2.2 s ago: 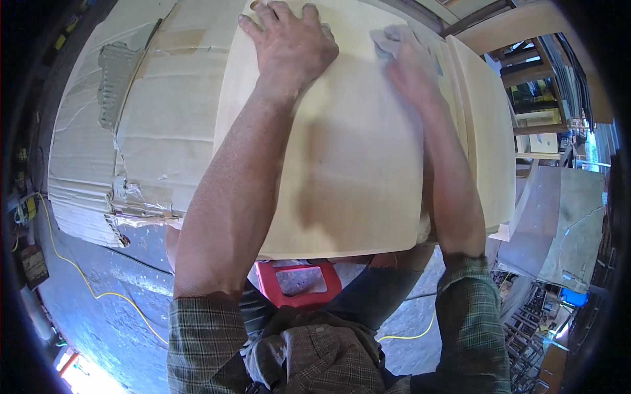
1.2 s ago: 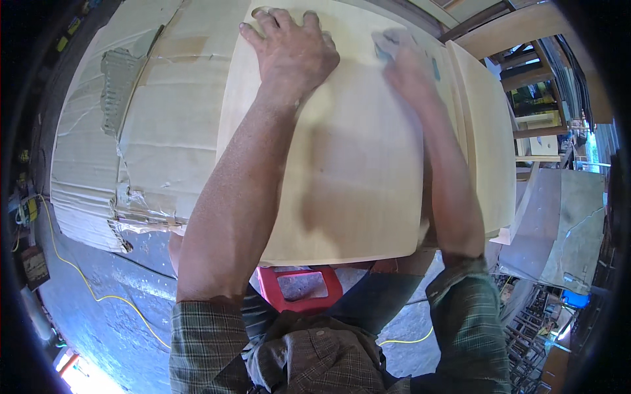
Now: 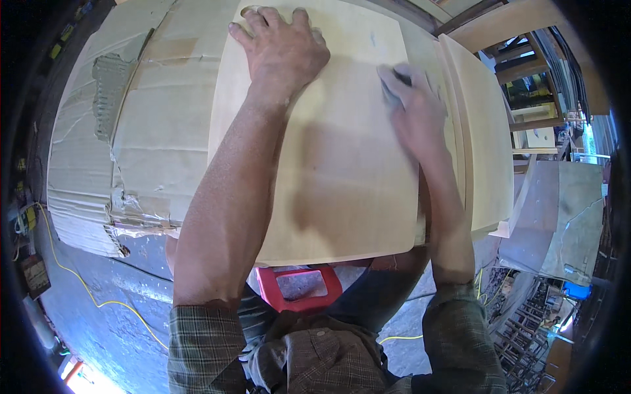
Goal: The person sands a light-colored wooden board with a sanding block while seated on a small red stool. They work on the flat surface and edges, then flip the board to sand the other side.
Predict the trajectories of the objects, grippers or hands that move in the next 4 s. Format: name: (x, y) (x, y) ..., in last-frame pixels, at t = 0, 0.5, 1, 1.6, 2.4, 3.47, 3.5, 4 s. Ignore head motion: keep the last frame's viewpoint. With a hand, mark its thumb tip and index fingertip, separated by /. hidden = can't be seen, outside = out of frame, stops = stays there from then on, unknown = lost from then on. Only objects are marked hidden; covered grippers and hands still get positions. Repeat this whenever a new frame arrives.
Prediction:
blue-gray sanding block: (398, 86) (393, 48) (388, 42) (408, 74) (394, 41) (382, 35) stops
right hand: (399, 98)/(381, 75) (392, 65)/(384, 45) (387, 57)/(380, 41) (403, 78)/(394, 56) (394, 50)/(384, 35) (379, 40)/(377, 25) (381, 45)/(378, 29) (386, 50)/(380, 34)

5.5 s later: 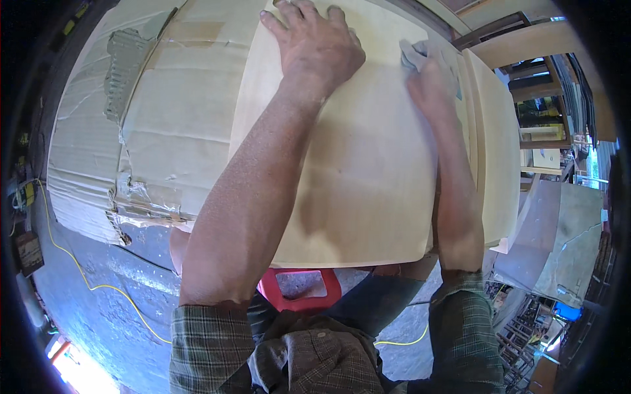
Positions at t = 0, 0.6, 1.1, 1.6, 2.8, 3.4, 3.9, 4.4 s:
blue-gray sanding block: (417, 56) (439, 34) (449, 46) (460, 67) (557, 39) (565, 47) (577, 65) (423, 226)
left hand: (340, 28)/(319, 7) (337, 28)/(321, 9) (339, 29)/(323, 7) (338, 29)/(321, 8) (348, 7)/outside (337, 4)/outside (343, 8)/outside (393, 203)/(418, 153)
right hand: (408, 64)/(409, 45) (435, 37)/(435, 26) (469, 44)/(466, 38) (486, 66)/(478, 63) (481, 41)/(471, 38) (510, 52)/(513, 53) (536, 74)/(518, 65) (449, 246)/(448, 246)

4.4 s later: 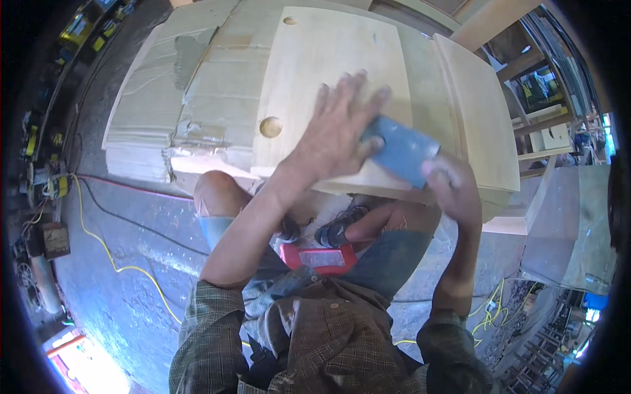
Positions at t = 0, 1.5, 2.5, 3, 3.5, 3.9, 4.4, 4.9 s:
blue-gray sanding block: (400, 150) hidden (479, 11) (422, 66) (427, 94) (426, 98) stops
left hand: (373, 135)/(380, 93) (276, 162)/(262, 145) (268, 170)/(251, 144) (296, 145)/(288, 109) (375, 64)/(362, 39) (386, 63)/(380, 42) (378, 51)/(374, 33) (386, 64)/(380, 45)
right hand: (425, 162)/(430, 170) (381, 26)/(376, 28) (424, 20)/(427, 25) (448, 71)/(453, 79) (435, 115)/(440, 107) (428, 119)/(431, 109) (428, 116)/(428, 114) (430, 117)/(430, 117)

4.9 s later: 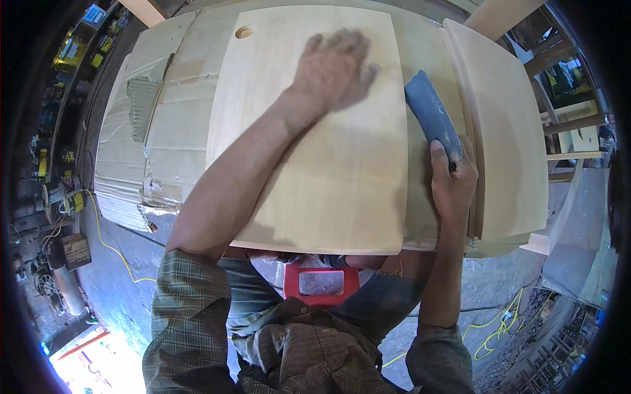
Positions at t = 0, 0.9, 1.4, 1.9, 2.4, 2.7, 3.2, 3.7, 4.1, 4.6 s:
blue-gray sanding block: (433, 116) (382, 64) (375, 62) (383, 100) (355, 75) (353, 101) (355, 95) (346, 19) (354, 206) (368, 181)
left hand: (375, 70)/(367, 43) (329, 44)/(322, 20) (327, 43)/(318, 21) (327, 43)/(319, 19) (291, 9)/(306, 27) (297, 11)/(307, 25) (297, 22)/(289, 8) (281, 6)/(304, 16) (304, 19)/(299, 14) (297, 14)/(288, 5)
right hand: (437, 143)/(438, 140) (371, 84)/(375, 53) (361, 75)/(368, 51) (359, 112)/(371, 72) (351, 95)/(342, 66) (356, 122)/(338, 88) (337, 130)/(340, 85) (343, 28)/(343, 11) (353, 245)/(333, 211) (341, 13)/(336, 2)

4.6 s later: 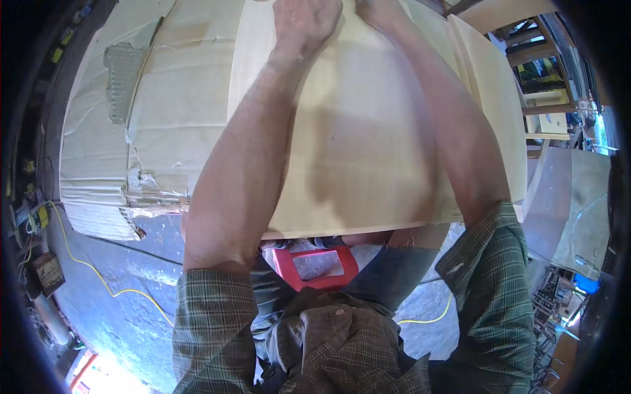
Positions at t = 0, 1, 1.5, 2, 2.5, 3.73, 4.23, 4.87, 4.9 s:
blue-gray sanding block: (398, 156) (416, 112) (401, 39) (432, 273) (454, 220) (367, 180) (351, 3) (354, 22) (352, 5)
left hand: outside outside outside (403, 121)/(412, 89) (355, 256)/(358, 237) (301, 112)/(277, 78) (307, 131)/(285, 88) (294, 131)/(276, 93) (294, 128)/(276, 90)
right hand: outside (411, 135)/(407, 105) (397, 56)/(392, 33) (450, 288)/(443, 268) (444, 240)/(459, 214) (377, 210)/(361, 180) (342, 11)/(348, 2) (343, 53)/(347, 36) (345, 30)/(350, 20)

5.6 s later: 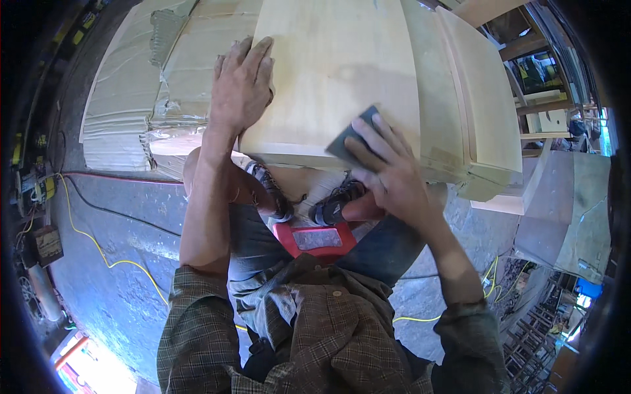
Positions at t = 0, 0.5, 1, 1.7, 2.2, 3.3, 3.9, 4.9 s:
blue-gray sanding block: (360, 141) outside (332, 161) (310, 100) outside (313, 63) (316, 152) (299, 81)
left hand: (266, 65)/(264, 44) (262, 71)/(264, 52) (264, 63)/(264, 45) (257, 65)/(260, 40) (254, 67)/(243, 34) (243, 54)/(214, 37) (248, 61)/(214, 32) (222, 64)/(208, 41)
right hand: (364, 171)/(348, 139) outside (345, 186)/(320, 154) (320, 118)/(301, 89) outside (317, 84)/(301, 63) (325, 177)/(299, 152) (307, 109)/(289, 91)

